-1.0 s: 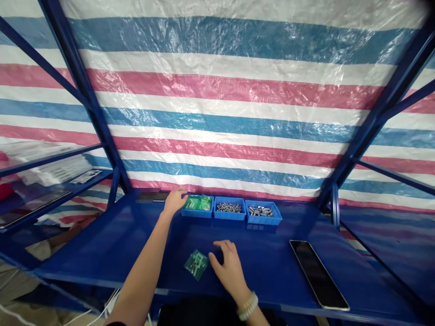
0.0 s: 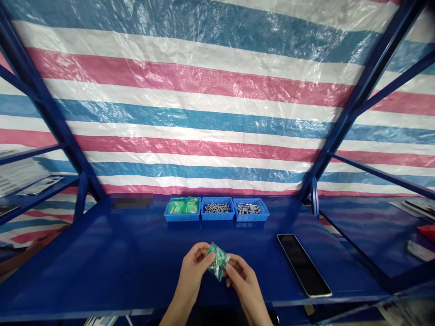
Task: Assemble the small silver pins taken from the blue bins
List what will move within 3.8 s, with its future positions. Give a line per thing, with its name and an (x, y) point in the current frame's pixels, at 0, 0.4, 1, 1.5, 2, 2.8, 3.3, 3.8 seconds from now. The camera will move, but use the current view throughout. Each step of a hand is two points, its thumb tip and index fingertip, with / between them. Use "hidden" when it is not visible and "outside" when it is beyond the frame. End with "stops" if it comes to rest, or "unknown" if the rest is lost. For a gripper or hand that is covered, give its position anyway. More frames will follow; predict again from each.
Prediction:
small green parts bag: (217, 261) (224, 269) (224, 270) (186, 211) (179, 197) hidden hidden hidden
left hand: (214, 254)/(210, 251) (218, 268)/(215, 266) (211, 275)/(213, 282) (182, 217)/(179, 218) (178, 195)/(178, 191) (185, 205)/(186, 198) (206, 248)/(211, 234) (204, 266)/(211, 257)
right hand: (227, 264)/(224, 258) (233, 265)/(230, 262) (235, 270)/(232, 280) (243, 263)/(239, 261) (256, 277)/(251, 277) (245, 283)/(240, 285) (226, 276)/(224, 274) (209, 269)/(186, 261)

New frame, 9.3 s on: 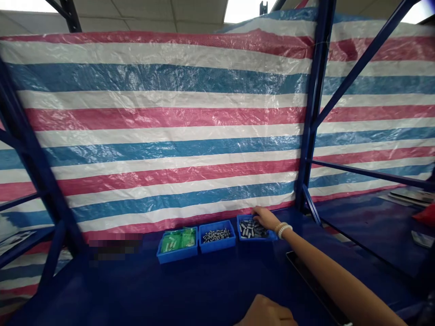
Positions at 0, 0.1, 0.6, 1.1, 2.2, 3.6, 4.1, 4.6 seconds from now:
blue plastic bin: (256, 230) (257, 226) (228, 261) (219, 263) (243, 239) (253, 229) stops
bunch of silver cylindrical pins: (253, 229) (254, 225) (227, 259) (220, 271) (220, 297) (220, 297) (222, 297) (236, 289)
right hand: (250, 216)/(249, 212) (252, 214)/(251, 209) (229, 241)/(230, 241) (231, 256)/(226, 259) (258, 252)/(256, 259) (253, 309)/(236, 275) outside/(237, 267) outside/(235, 265)

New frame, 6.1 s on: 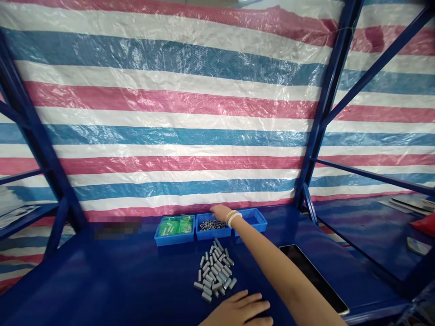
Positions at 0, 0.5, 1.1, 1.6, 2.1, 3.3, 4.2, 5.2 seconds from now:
blue plastic bin: (213, 227) (215, 229) (211, 246) (212, 241) (216, 239) (219, 226) stops
blue plastic bin: (175, 231) (175, 231) (175, 231) (175, 231) (175, 231) (175, 231) (175, 234) (169, 256)
bunch of small silver screws: (212, 225) (213, 228) (209, 250) (207, 262) (210, 266) stops
bunch of green parts bags: (176, 226) (176, 226) (176, 226) (176, 226) (176, 226) (176, 226) (176, 229) (175, 268)
left hand: outside/(274, 323) outside outside outside outside outside outside/(267, 325) outside
right hand: (208, 216)/(208, 210) (211, 215)/(211, 212) (218, 239)/(214, 241) (219, 247)/(212, 247) (222, 249)/(214, 248) (210, 211)/(209, 207) (173, 217)/(173, 212) (181, 241)/(179, 242)

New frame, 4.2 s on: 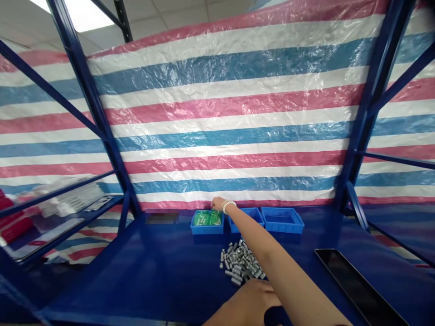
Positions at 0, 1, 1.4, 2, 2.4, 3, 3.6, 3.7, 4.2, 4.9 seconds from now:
blue plastic bin: (207, 223) (204, 239) (212, 236) (207, 204) (205, 208) (211, 219) stops
bunch of silver cylindrical pins: (241, 264) (241, 264) (241, 264) (241, 264) (241, 264) (241, 264) (241, 264) (241, 264) (241, 264) (250, 256)
bunch of green parts bags: (207, 218) (209, 250) (221, 267) (218, 261) (218, 261) (218, 261) (218, 261) (218, 261) (218, 261) (230, 256)
left hand: outside/(299, 314) outside/(292, 317) outside/(292, 316) outside/(292, 324) (283, 312)/(295, 317) outside/(294, 323) outside/(292, 316) outside/(292, 317) (269, 299)/(286, 291) (237, 271)/(241, 254)
right hand: (205, 208)/(205, 204) (213, 228)/(212, 229) (222, 239)/(223, 243) (215, 209)/(215, 210) (205, 202)/(204, 197) (210, 209)/(209, 206) (254, 212)/(253, 207) (270, 220)/(270, 215) (276, 237)/(271, 218) (247, 278)/(241, 248)

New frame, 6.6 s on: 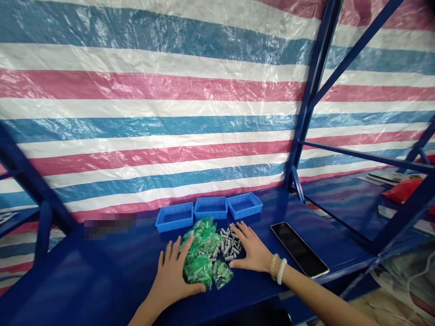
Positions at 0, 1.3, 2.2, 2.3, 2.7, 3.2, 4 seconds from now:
left hand: (203, 286)/(191, 239) (212, 277)/(207, 238) (200, 264)/(197, 237) (196, 260)/(194, 236) (191, 257)/(191, 238) (187, 251)/(186, 236) (226, 268)/(226, 259)
right hand: (229, 270)/(230, 227) (202, 206)/(202, 200) (231, 206)/(228, 201) (240, 209)/(239, 206) (234, 208)/(234, 205) (250, 254)/(244, 246) (230, 263)/(230, 261)

